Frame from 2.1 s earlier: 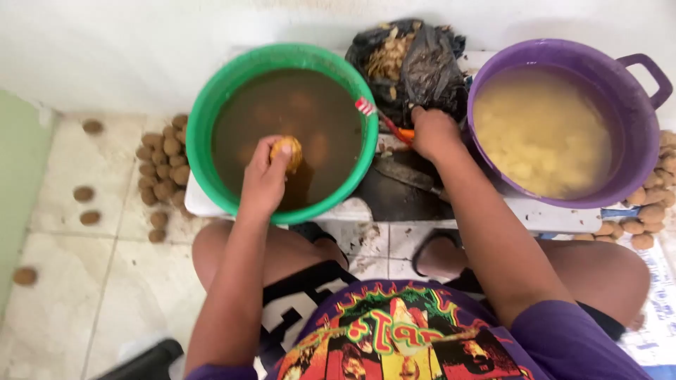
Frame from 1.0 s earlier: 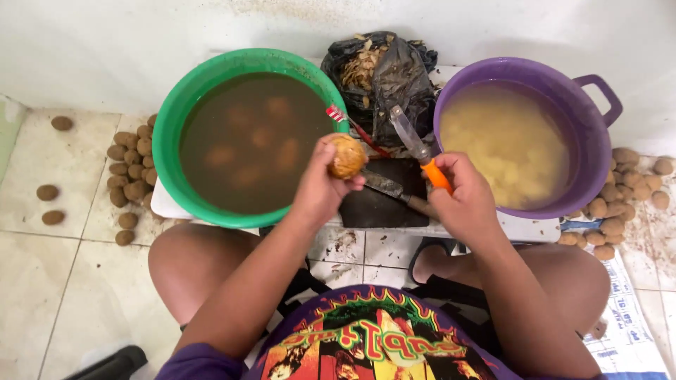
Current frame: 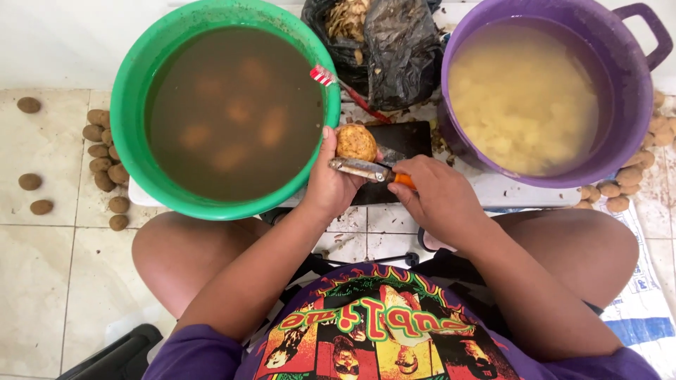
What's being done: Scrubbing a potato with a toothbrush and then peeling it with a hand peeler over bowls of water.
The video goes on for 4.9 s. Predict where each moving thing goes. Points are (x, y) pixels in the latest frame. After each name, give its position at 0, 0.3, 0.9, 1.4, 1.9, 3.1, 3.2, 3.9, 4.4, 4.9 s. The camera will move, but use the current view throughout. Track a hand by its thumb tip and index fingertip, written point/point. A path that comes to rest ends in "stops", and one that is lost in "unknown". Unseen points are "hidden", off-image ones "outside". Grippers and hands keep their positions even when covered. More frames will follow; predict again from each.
potato: (355, 146) (356, 150) (357, 154) (356, 152) (359, 153) (367, 170) (363, 167) (363, 173) (367, 168) (362, 165)
orange-handled peeler: (380, 173) (385, 175) (378, 182) (377, 179) (377, 177) (378, 166) (381, 166) (385, 165) (405, 147) (403, 154)
left hand: (324, 127)/(359, 125) (328, 135)/(359, 133) (326, 138)/(359, 136) (328, 136)/(360, 133) (331, 139)/(361, 134) (341, 150)/(366, 145) (340, 149)/(366, 144) (336, 153)/(365, 145) (347, 158)/(365, 144) (339, 151)/(360, 139)
right hand: (393, 184)/(397, 171) (396, 186)/(399, 174) (391, 191)/(388, 178) (390, 189)/(388, 178) (388, 187)/(388, 177) (388, 180)/(390, 169) (392, 181)/(392, 170) (395, 181)/(396, 170) (407, 160)/(412, 136) (394, 168)/(400, 166)

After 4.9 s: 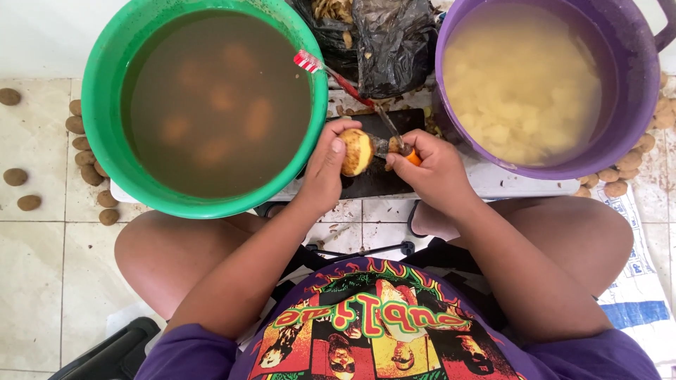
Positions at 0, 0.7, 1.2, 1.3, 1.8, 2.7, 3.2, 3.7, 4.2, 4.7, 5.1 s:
potato: (355, 152) (359, 166) (376, 178) (374, 176) (355, 154) (347, 141) (344, 141) (345, 142) (351, 146) (356, 151) (356, 151)
orange-handled peeler: (398, 138) (407, 144) (400, 130) (399, 128) (402, 135) (375, 171) (370, 168) (370, 168) (370, 163) (371, 158) (375, 158)
wooden-handled knife: (382, 149) (396, 156) (380, 118) (380, 119) (392, 125) stops
left hand: (331, 138)/(352, 124) (351, 155)/(361, 143) (386, 182)/(379, 167) (384, 178)/(379, 163) (334, 140)/(352, 132) (323, 131)/(352, 128) (319, 132)/(349, 128) (319, 131)/(351, 129) (327, 135)/(348, 129) (335, 140)/(352, 130) (334, 137)/(351, 125)
right hand: (389, 154)/(395, 151) (412, 175)/(426, 160) (412, 149)/(425, 143) (411, 148)/(422, 139) (402, 154)/(416, 132) (378, 178)/(383, 161) (377, 179)/(382, 163) (378, 178)/(381, 163) (374, 175)/(378, 157) (377, 171)/(381, 154) (381, 172)/(385, 154)

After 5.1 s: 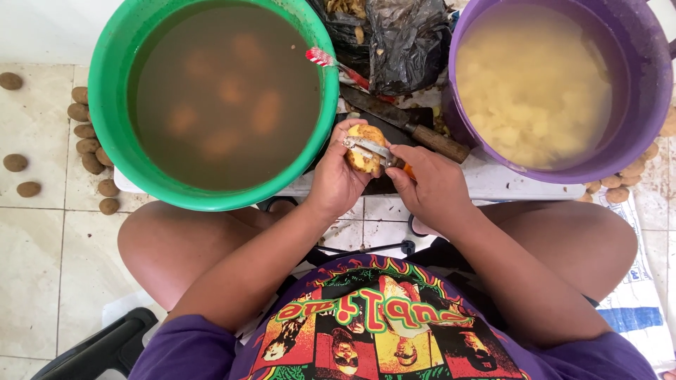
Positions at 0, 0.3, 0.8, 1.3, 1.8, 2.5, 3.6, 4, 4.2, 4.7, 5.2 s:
potato: (364, 148) (364, 148) (365, 154) (370, 154) (365, 150) (367, 152) (368, 155) (373, 159) (374, 160) (372, 150) (367, 144)
orange-handled peeler: (384, 155) (386, 155) (388, 159) (389, 154) (385, 162) (386, 157) (389, 151) (392, 148) (393, 148) (414, 138) (421, 140)
left hand: (343, 133)/(361, 122) (340, 132)/(359, 121) (345, 139)/(359, 127) (352, 142)/(363, 127) (343, 127)/(360, 120) (351, 131)/(369, 125) (355, 140)/(375, 128) (355, 140)/(372, 128) (356, 143)/(371, 127) (367, 145)/(361, 111) (356, 137)/(366, 119)
right hand: (390, 170)/(395, 152) (393, 170)/(399, 152) (393, 175)/(398, 155) (394, 168)/(398, 147) (389, 175)/(395, 156) (391, 172)/(396, 154) (395, 165)/(398, 147) (399, 161)/(400, 143) (399, 159)/(399, 143) (404, 153)/(418, 127) (397, 151)/(410, 130)

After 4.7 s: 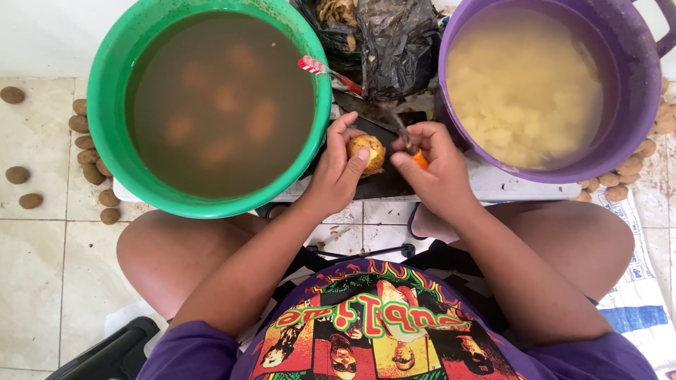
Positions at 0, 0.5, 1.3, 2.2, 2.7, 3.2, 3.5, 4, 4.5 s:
potato: (365, 154) (361, 149) (351, 143) (361, 144) (359, 145) (354, 147) (364, 155) (368, 161) (359, 156)
orange-handled peeler: (407, 141) (414, 143) (379, 164) (383, 164) (380, 169) (383, 163) (381, 159) (386, 156) (391, 162)
left hand: (360, 150)/(353, 116) (350, 142)/(360, 124) (331, 130)/(350, 126) (344, 133)/(358, 124) (340, 136)/(353, 125) (335, 135)/(350, 123) (347, 147)/(359, 131) (353, 150)/(365, 135) (343, 147)/(350, 134)
right hand: (397, 157)/(410, 131) (391, 154)/(403, 134) (381, 174)/(385, 152) (388, 175)/(390, 162) (383, 178)/(389, 167) (385, 176)/(393, 165) (384, 170)/(392, 160) (389, 169)/(395, 156) (393, 173)/(399, 162)

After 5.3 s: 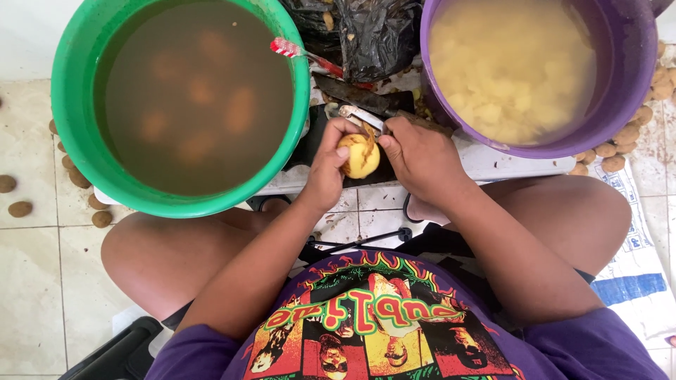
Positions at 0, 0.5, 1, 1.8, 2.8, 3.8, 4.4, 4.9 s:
potato: (359, 155) (344, 146) (337, 137) (329, 141) (337, 145) (345, 152) stops
orange-handled peeler: (378, 123) (387, 128) (385, 123) (366, 146) (358, 163) (359, 156) (361, 153) (363, 150)
left hand: (343, 149)/(351, 132) (334, 145)/(333, 126) (350, 144)/(338, 118) (306, 118)/(338, 123) (313, 124)/(342, 126) (324, 129)/(348, 127) (327, 130)/(349, 126) (337, 142)/(348, 125)
right hand: (382, 136)/(390, 132) (370, 137)/(393, 136) (391, 134)/(393, 127) (369, 155)/(374, 146) (359, 171)/(369, 161) (361, 166)/(371, 162) (364, 164)/(373, 159) (364, 162)/(373, 155)

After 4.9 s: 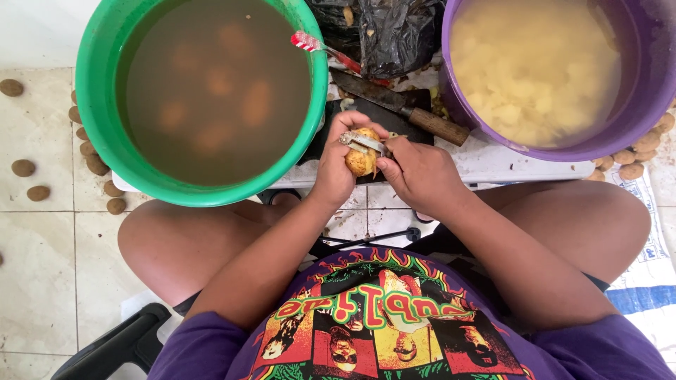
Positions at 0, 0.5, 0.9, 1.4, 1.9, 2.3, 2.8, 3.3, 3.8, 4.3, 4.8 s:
potato: (362, 152) (353, 144) (352, 144) (361, 148) (360, 151) (355, 147) (354, 144) (363, 141) (364, 143) (357, 134) (354, 133)
orange-handled peeler: (378, 147) (375, 149) (374, 147) (380, 142) (380, 143) (382, 142) (384, 140) (395, 117) (411, 122) (397, 116) (386, 140)
left hand: (352, 138)/(364, 121) (332, 126)/(349, 119) (330, 127)/(348, 119) (341, 134)/(362, 121) (342, 132)/(365, 123) (338, 125)/(361, 118) (336, 125)/(351, 119) (345, 131)/(356, 121) (344, 126)/(362, 119) (340, 121)/(356, 109) (335, 119)/(349, 107)
right hand: (379, 158)/(388, 152) (379, 160)/(389, 155) (378, 160)/(389, 156) (382, 155)/(393, 152) (383, 156)/(392, 153) (385, 155)/(396, 152) (390, 153)/(397, 153) (406, 126)/(405, 135) (399, 134)/(401, 135) (406, 129)/(406, 122) (390, 149)/(394, 146)

